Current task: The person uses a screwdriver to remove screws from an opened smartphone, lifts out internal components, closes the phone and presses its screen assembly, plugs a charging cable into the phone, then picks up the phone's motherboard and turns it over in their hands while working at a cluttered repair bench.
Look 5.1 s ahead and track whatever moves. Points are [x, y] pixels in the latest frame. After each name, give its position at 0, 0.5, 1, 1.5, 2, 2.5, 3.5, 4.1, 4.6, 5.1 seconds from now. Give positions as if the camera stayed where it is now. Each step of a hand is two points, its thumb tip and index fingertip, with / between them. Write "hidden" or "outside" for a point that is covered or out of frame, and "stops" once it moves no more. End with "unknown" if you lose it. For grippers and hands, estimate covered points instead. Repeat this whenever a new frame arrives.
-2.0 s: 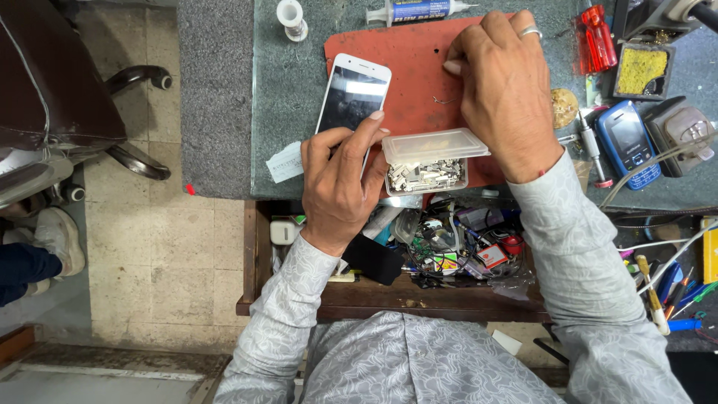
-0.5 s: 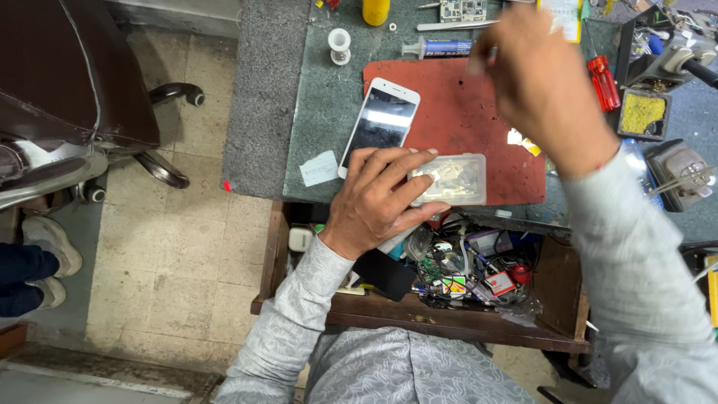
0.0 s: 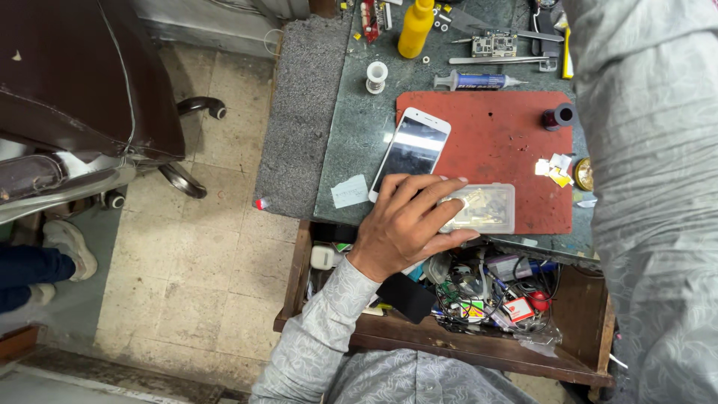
clear plastic parts box with lid: [476, 209] [477, 209] [475, 207] [460, 253] [429, 281] [429, 280] [359, 278] [352, 292] [354, 293] [350, 286]
flat black rectangular panel: [406, 296] [406, 296] [406, 296] [406, 296] [406, 296] [406, 296] [383, 279] [416, 273] [439, 285] [439, 285]
left hand: [471, 236]/[458, 203] [470, 239]/[474, 204] [460, 241]/[478, 196] [450, 275]/[460, 230] [416, 301]/[416, 265] [365, 309]/[370, 259] [345, 304]/[358, 254] [352, 291]/[360, 268] [357, 277]/[359, 265] [358, 284]/[361, 269]

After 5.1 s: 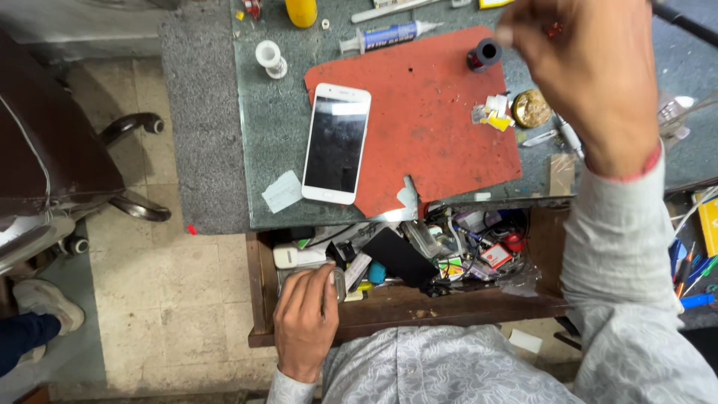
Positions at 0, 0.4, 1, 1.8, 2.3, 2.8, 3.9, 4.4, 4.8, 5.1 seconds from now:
left hand: [329, 281]/[328, 265] [366, 264]/[369, 246] [440, 99]/[446, 77] [448, 76]/[454, 57] [413, 99]/[444, 64] [488, 229]/[501, 222] [431, 187]/[440, 172] stops
right hand: [512, 32]/[511, 20] [476, 106]/[493, 100] [479, 96]/[493, 95] [470, 98]/[467, 92] [474, 92]/[483, 89] [463, 88]/[466, 87] unknown

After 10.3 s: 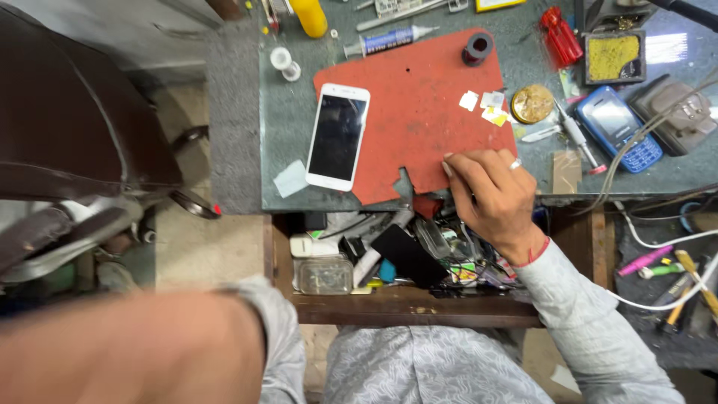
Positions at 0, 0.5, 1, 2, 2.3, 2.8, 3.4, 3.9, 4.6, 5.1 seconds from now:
phone motherboard: [396, 6] hidden hidden [448, 146] [449, 159] [455, 166] [457, 169] stops
right hand: [451, 165]/[452, 159] [449, 167]/[450, 160] [453, 165]/[454, 157] [463, 161]/[473, 117] [464, 168]/[474, 132] [464, 171]/[477, 135] [464, 170]/[478, 132] [465, 168]/[479, 131] [464, 170]/[478, 134] [463, 172]/[477, 137]

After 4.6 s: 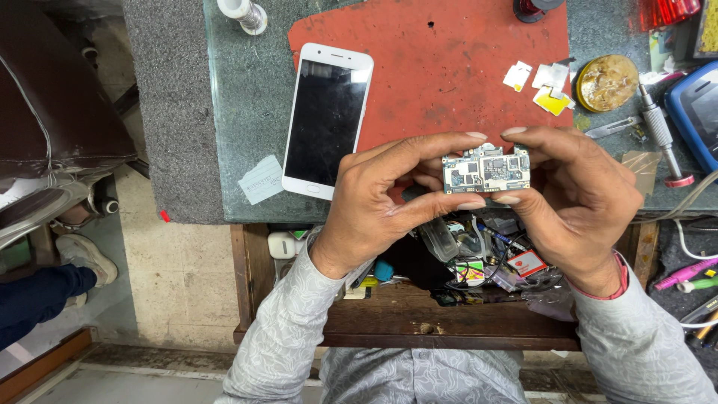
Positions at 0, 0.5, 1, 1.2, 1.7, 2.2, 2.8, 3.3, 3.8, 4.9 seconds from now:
phone motherboard: [486, 171] [486, 172] [504, 140] [497, 133] [490, 130] [491, 131] [499, 147] [486, 155] [475, 162] [480, 176]
left hand: [474, 203]/[476, 137] [472, 205]/[474, 139] [467, 180]/[424, 109] [498, 248]/[498, 242] outside outside [488, 189]/[478, 124] [474, 191]/[468, 136] [466, 194]/[467, 142] [474, 207]/[467, 154]
right hand: [501, 185]/[522, 132] [499, 187]/[521, 135] [516, 160]/[544, 108] [506, 148]/[539, 102] [499, 147]/[526, 103] [498, 152]/[529, 106] [506, 159]/[539, 110] [497, 169]/[527, 124] [486, 176]/[518, 137] [492, 194]/[515, 150]

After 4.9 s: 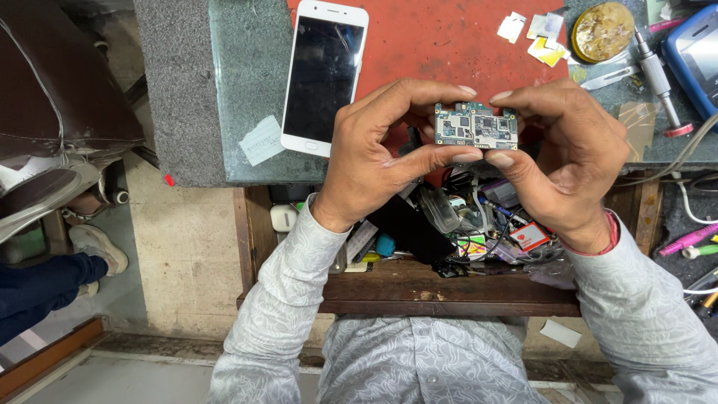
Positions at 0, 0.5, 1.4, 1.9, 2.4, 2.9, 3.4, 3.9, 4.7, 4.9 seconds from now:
phone motherboard: [476, 127] [480, 110] [469, 106] [465, 104] [473, 125] [481, 105] [483, 110] stops
left hand: [470, 157]/[461, 102] [463, 137]/[462, 76] [464, 138]/[458, 63] [468, 141]/[455, 63] [461, 138]/[468, 86] [457, 131]/[461, 67] [456, 136]/[458, 76] [455, 137]/[459, 84] stops
right hand: [488, 146]/[510, 101] [498, 133]/[526, 93] [504, 131]/[534, 71] [494, 131]/[519, 70] [497, 122]/[513, 72] [485, 129]/[517, 76] [492, 128]/[519, 77] stops

